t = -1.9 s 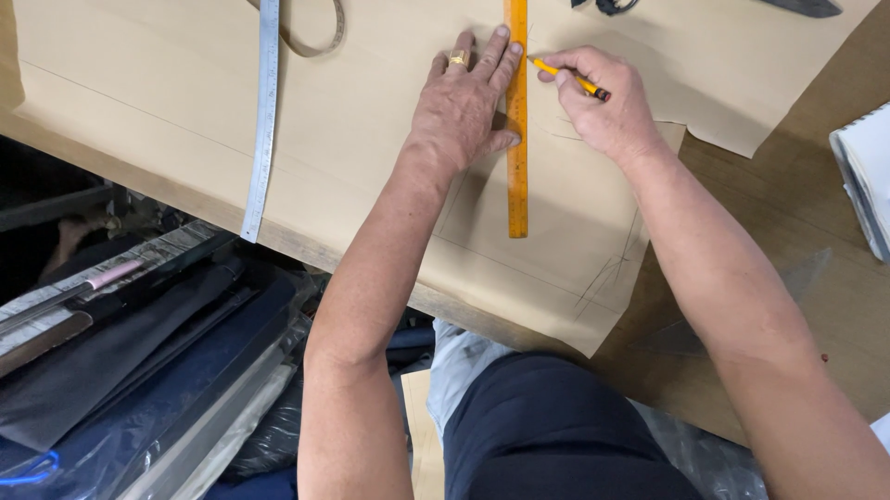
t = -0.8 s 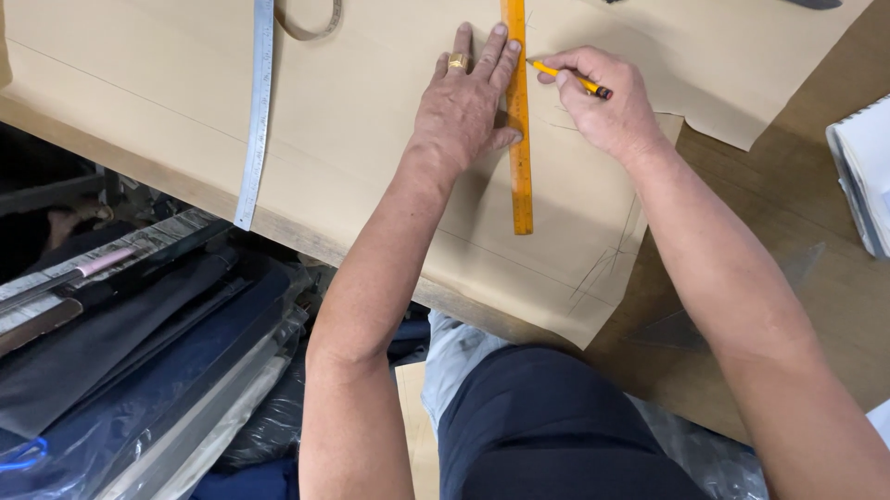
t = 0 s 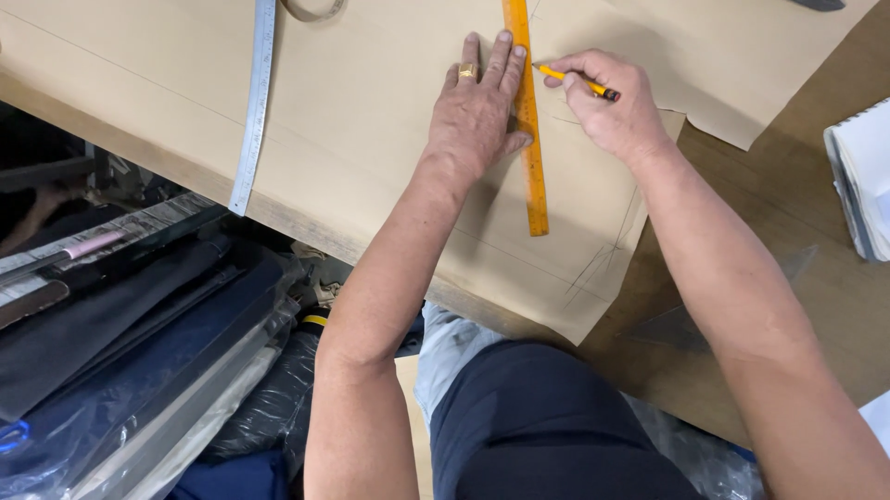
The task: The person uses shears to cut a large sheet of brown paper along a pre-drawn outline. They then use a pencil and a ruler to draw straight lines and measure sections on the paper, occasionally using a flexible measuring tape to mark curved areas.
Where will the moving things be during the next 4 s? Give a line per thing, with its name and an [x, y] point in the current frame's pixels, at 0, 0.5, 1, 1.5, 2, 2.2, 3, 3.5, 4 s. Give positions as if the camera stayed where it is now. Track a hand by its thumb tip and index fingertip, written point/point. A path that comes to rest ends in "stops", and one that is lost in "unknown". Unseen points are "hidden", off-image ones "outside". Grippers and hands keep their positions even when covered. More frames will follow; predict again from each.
short orange ruler: [527, 108] [529, 112] [536, 114] [540, 119] [550, 120] [549, 120] [555, 122] [566, 121] [570, 119]
yellow pencil: [577, 82] [587, 83] [581, 80] [587, 85] [586, 86] [590, 87] [592, 90] [597, 92] [611, 89]
left hand: [530, 139]/[520, 47] [533, 141]/[518, 53] [543, 145]/[519, 60] [553, 150]/[520, 70] [565, 149]/[523, 75] [565, 149]/[522, 76] [576, 147]/[523, 82] [590, 139]/[523, 87] [594, 134]/[523, 89]
right hand: [573, 80]/[548, 72] [581, 77]/[558, 78] [574, 80]/[551, 79] [582, 80]/[559, 84] [578, 84]/[557, 82] [581, 83]/[560, 85] [583, 87]/[560, 91] [589, 89]/[565, 93] [604, 86]/[580, 91]

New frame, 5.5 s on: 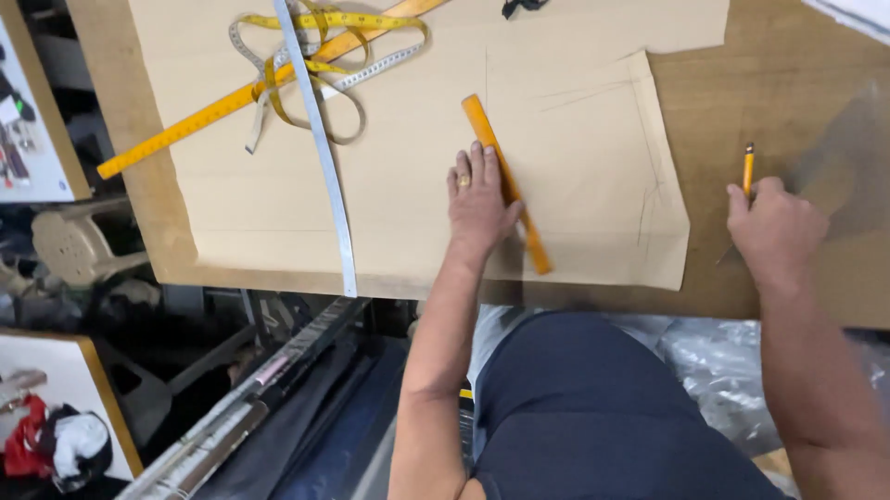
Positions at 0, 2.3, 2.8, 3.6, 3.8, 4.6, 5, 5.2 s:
short orange ruler: [508, 183] hidden [705, 198] stops
yellow pencil: [748, 172] hidden hidden hidden hidden hidden [749, 206] [749, 206]
yellow and white measuring tape: [317, 67] [317, 67] [317, 67] [327, 65] [320, 70] [322, 64] [329, 63] [345, 64]
long steel ruler: [321, 139] [247, 89] [226, 85] [224, 111] stops
left hand: [522, 203]/[489, 149] [264, 184]/[250, 161] [263, 141]/[243, 118] [401, 221]/[410, 210] [429, 240]/[440, 231] [391, 204]/[405, 188] [454, 239]/[460, 232] [501, 226]/[504, 219]
right hand: [735, 191]/[760, 207] [548, 243]/[567, 223] [523, 269]/[556, 250] [458, 249]/[465, 237] [437, 255]/[450, 236] [461, 256]/[471, 241] [496, 247]/[506, 213] [548, 221]/[538, 223]

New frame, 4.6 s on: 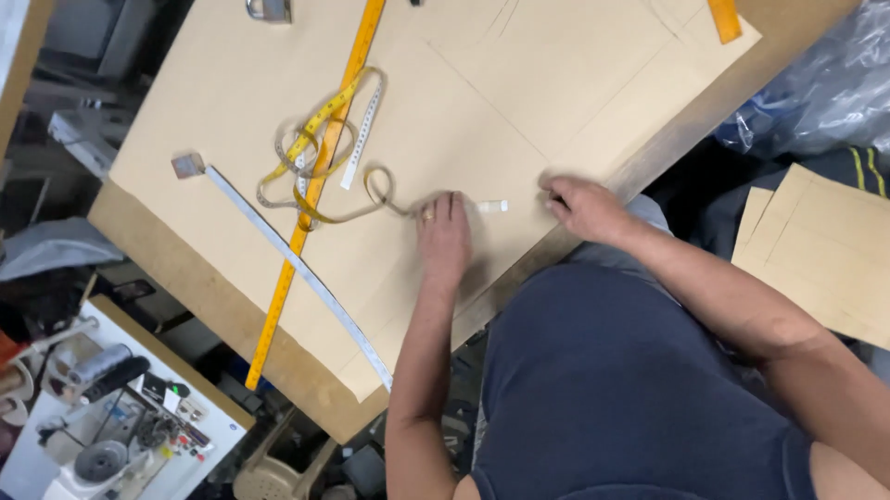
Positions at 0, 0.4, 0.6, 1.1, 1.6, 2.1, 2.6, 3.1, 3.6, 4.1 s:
yellow and white measuring tape: [331, 160] [333, 146] [343, 135] [341, 130] [341, 119] [338, 118] [337, 119] [335, 127] stops
left hand: [458, 217]/[457, 196] [529, 197]/[529, 189] [556, 145]/[553, 141] [578, 71]/[575, 55] [557, 25]/[551, 21] outside outside outside [493, 73]/[493, 61] [479, 79]/[485, 66]
right hand: [548, 201]/[544, 185] [569, 159]/[550, 129] [590, 100]/[584, 113] [580, 56]/[586, 70] outside outside outside outside outside outside

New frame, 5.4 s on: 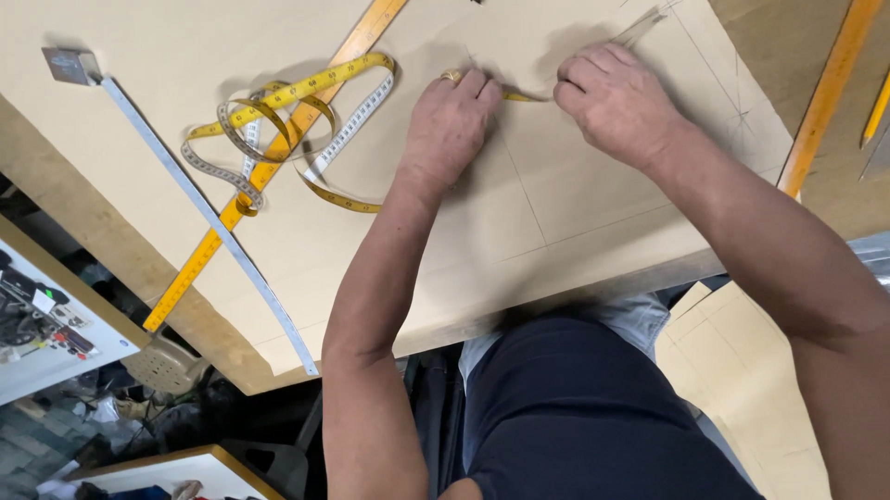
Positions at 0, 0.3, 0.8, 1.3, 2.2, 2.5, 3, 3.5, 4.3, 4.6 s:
yellow and white measuring tape: [295, 132] [292, 126] [306, 109] [304, 102] [312, 101] [313, 107] [330, 116] [345, 116] [326, 115] [322, 119]
left hand: [474, 95]/[487, 95] [482, 91]/[487, 98] [442, 67]/[445, 70] [448, 48]/[460, 41] [440, 40]/[450, 57] [437, 58]/[456, 61] [546, 146]/[545, 145] [657, 12]/[664, 0] [641, 32]/[650, 19] [539, 129]/[541, 112]
right hand: [575, 89]/[565, 91] [538, 88]/[537, 101] [544, 88]/[536, 102] [541, 88]/[535, 104] [545, 90]/[535, 104] [545, 95]/[534, 108] [629, 128]/[630, 123] [704, 54]/[711, 28] [685, 2]/[689, 3] outside

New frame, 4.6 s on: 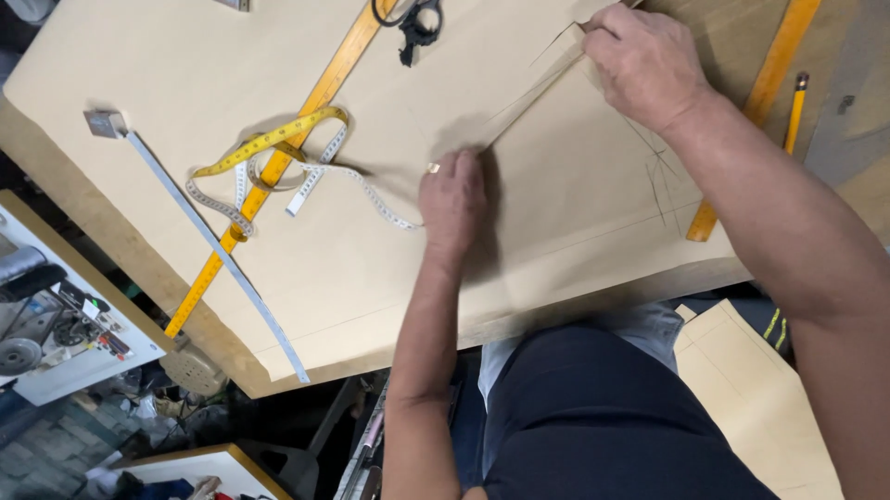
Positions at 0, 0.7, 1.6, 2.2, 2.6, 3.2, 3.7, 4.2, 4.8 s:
yellow and white measuring tape: [278, 164] [269, 172] [261, 165] [263, 161] [263, 161] [263, 163] [260, 159] [259, 159] [270, 154]
left hand: [475, 165]/[477, 150] [436, 155]/[447, 159] [392, 141]/[405, 140] [385, 128]/[399, 130] [384, 130]/[400, 134] [387, 129]/[396, 132] [377, 90]/[378, 98] [398, 79]/[385, 82] [398, 79]/[384, 71]
right hand: [603, 45]/[592, 49] [524, 110]/[499, 95] [493, 110]/[480, 126] [493, 112]/[481, 123] [495, 113]/[479, 123] [462, 129]/[449, 128] [460, 125]/[450, 131] [455, 124]/[448, 132] [557, 154]/[549, 140]

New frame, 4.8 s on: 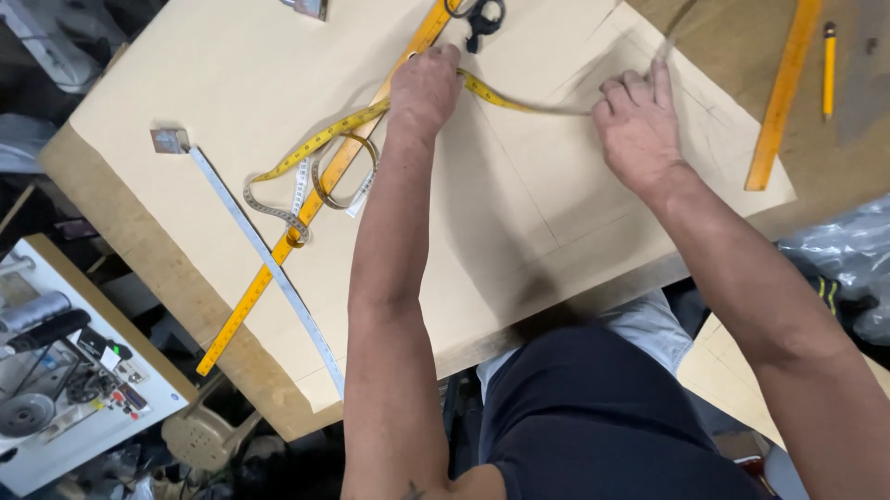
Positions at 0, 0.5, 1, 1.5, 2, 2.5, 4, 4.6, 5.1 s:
short orange ruler: [786, 86] [786, 86] [786, 86] [786, 86] [782, 108] [522, 230] [504, 131] [507, 124] [533, 136]
yellow pencil: [829, 72] [829, 72] [829, 72] [829, 72] [829, 72] [829, 72] [558, 70] [545, 65] [587, 80]
yellow and white measuring tape: [334, 156] [363, 170] [381, 239] [373, 245] [342, 225] stops
left hand: [459, 73]/[445, 67] [452, 158]/[443, 161] [591, 300]/[569, 267] [363, 325]/[343, 298] [479, 308]/[464, 275] [533, 256]/[536, 254] [540, 149]/[481, 111] [528, 148]/[477, 110] [537, 144]/[479, 107]
right hand: [617, 121]/[607, 110] [585, 235]/[595, 231] [576, 290]/[583, 299] [677, 236]/[675, 224] [746, 153]/[773, 134] [604, 247]/[606, 234] [560, 84]/[543, 86] [553, 80]/[548, 75] [578, 81]/[555, 88]

